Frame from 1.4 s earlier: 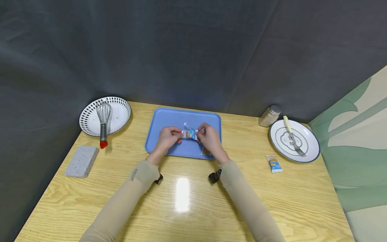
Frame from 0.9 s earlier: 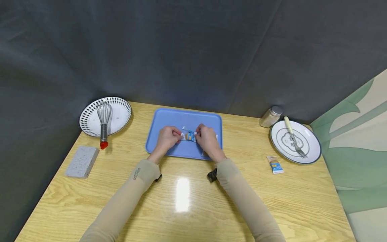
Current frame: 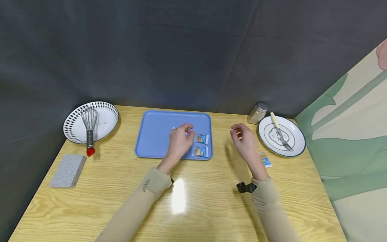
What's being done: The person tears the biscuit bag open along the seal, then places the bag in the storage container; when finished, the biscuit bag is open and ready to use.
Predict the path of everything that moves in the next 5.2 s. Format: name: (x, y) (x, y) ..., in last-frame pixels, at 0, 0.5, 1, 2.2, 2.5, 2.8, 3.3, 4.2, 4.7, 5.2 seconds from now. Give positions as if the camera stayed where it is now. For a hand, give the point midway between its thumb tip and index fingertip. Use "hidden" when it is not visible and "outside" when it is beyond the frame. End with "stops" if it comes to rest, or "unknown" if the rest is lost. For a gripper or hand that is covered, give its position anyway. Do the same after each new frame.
small blue and white biscuit bag: (265, 161) (263, 159) (263, 160) (244, 155) (233, 154) (229, 156) (223, 158) (213, 158) (210, 158) (210, 155)
left hand: (198, 129) (234, 141) (257, 154) (243, 147) (237, 145) (235, 147) (232, 148) (224, 148) (221, 149) (221, 146)
right hand: (236, 129) (271, 147) (272, 156) (254, 153) (243, 153) (240, 153) (236, 153) (228, 152) (224, 153) (222, 148)

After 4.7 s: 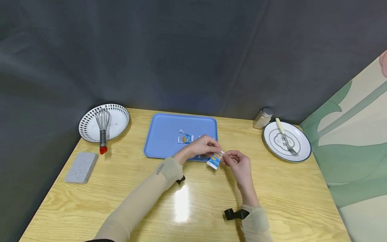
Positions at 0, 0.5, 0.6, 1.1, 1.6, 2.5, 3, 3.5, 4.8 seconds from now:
small blue and white biscuit bag: (215, 160) (215, 157) (214, 156) (213, 155) (211, 153) (207, 149) stops
left hand: (226, 151) (226, 149) (226, 148) (226, 146) (223, 144) (219, 140) (219, 140) (219, 142) (216, 142)
right hand: (229, 155) (227, 151) (226, 150) (226, 147) (223, 145) (219, 145) (218, 148) (219, 151) (217, 155)

